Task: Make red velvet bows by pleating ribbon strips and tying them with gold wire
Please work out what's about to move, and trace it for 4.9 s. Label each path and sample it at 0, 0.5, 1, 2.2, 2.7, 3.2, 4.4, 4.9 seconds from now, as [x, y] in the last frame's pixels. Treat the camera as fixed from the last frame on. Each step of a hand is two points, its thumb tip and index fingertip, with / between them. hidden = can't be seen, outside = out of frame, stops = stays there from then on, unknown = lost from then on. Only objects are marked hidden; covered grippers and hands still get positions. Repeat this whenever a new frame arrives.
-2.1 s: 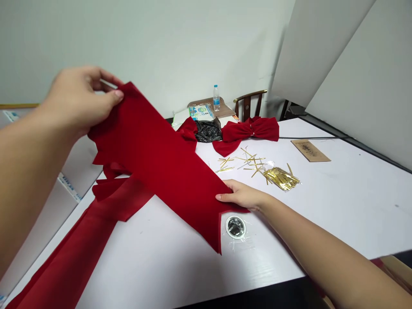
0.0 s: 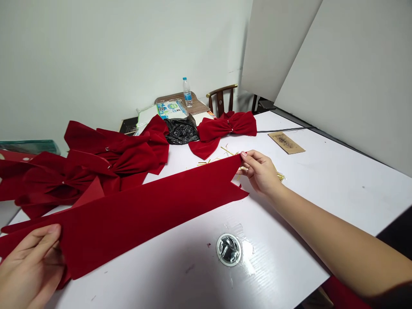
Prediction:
red velvet ribbon strip: [132, 216] [99, 221] hidden hidden hidden hidden hidden [187, 277]
right hand: [241, 153]/[242, 160] [268, 143]/[267, 152] [294, 216]/[264, 195] [243, 220]/[247, 233] unknown

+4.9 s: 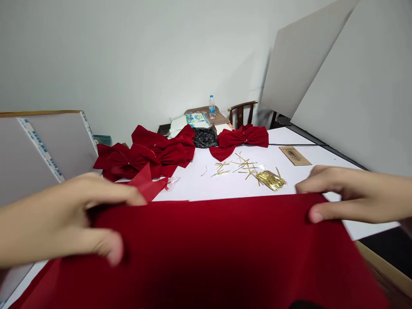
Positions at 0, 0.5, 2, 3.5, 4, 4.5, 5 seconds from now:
red velvet ribbon strip: [208, 211] [205, 204] [214, 194] stops

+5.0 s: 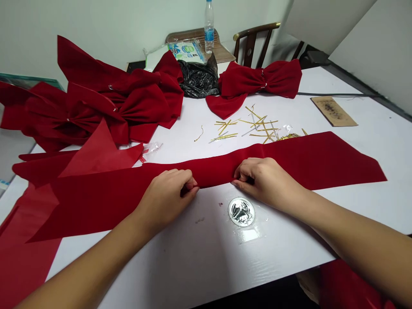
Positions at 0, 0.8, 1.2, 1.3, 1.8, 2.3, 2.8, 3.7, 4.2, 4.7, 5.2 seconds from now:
left hand: [193, 187]/[190, 191] [196, 187]/[197, 189] [198, 187]/[199, 189] [198, 187]/[199, 189] [195, 187]/[192, 194] [196, 186]/[194, 189] [198, 187]/[199, 190] [195, 183]/[194, 187] [196, 184]/[197, 186] [196, 183]/[194, 186] [195, 182]/[189, 187]
right hand: [236, 182]/[247, 187] [238, 180]/[236, 183] [238, 180]/[238, 184] [239, 180]/[239, 184] [240, 181]/[247, 187] [240, 180]/[241, 179] [237, 179]/[239, 181] [239, 178]/[242, 180] [237, 178]/[242, 182] [240, 178]/[246, 182] [238, 177]/[248, 180]

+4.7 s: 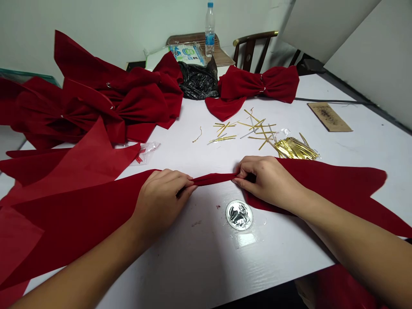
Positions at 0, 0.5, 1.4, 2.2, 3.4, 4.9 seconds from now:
red velvet ribbon strip: [214, 179] [213, 178] [214, 175] stops
left hand: [193, 184]/[191, 187] [192, 183]/[186, 188] [201, 193]/[200, 190] [199, 195]/[197, 190] [190, 186]/[191, 189] [193, 188]/[189, 195]
right hand: [237, 180]/[244, 184] [236, 179]/[246, 182] [233, 195]/[231, 185] [236, 188]/[234, 181] [237, 183]/[242, 184] [239, 183]/[248, 189]

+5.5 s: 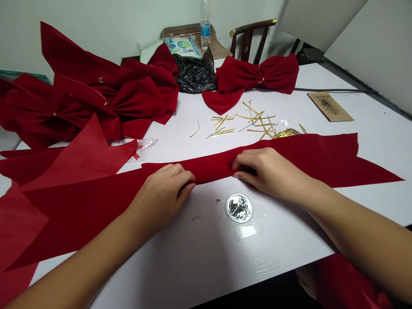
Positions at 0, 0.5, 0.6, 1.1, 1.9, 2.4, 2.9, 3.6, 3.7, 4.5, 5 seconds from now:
left hand: [191, 181]/[192, 185] [192, 181]/[192, 184] [192, 181]/[192, 184] [192, 181]/[192, 184] [190, 182]/[185, 188] [193, 181]/[195, 184] [192, 181]/[194, 182] [190, 177]/[187, 182] [190, 177]/[186, 183] [196, 177]/[195, 168] [209, 171]/[210, 170]
right hand: [238, 174]/[237, 172] [238, 174]/[241, 177] [238, 173]/[241, 177] [239, 174]/[245, 178] [239, 172]/[245, 171] [236, 173]/[241, 177] [238, 172]/[239, 175] [239, 171]/[248, 173] [239, 170]/[248, 173] [230, 170]/[223, 172] [233, 169]/[220, 166]

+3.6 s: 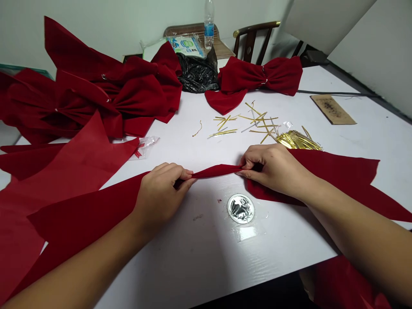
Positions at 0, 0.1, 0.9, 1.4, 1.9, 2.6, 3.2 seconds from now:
left hand: [192, 177]/[189, 182] [192, 177]/[188, 183] [198, 176]/[197, 167] [211, 171]/[212, 169] [214, 171]/[214, 172] [213, 171]/[214, 174] [219, 174]/[219, 180]
right hand: [241, 171]/[251, 174] [241, 171]/[250, 174] [233, 171]/[225, 172] [235, 170]/[222, 166] [236, 170]/[226, 171] [235, 170]/[227, 171] [227, 178]/[231, 175]

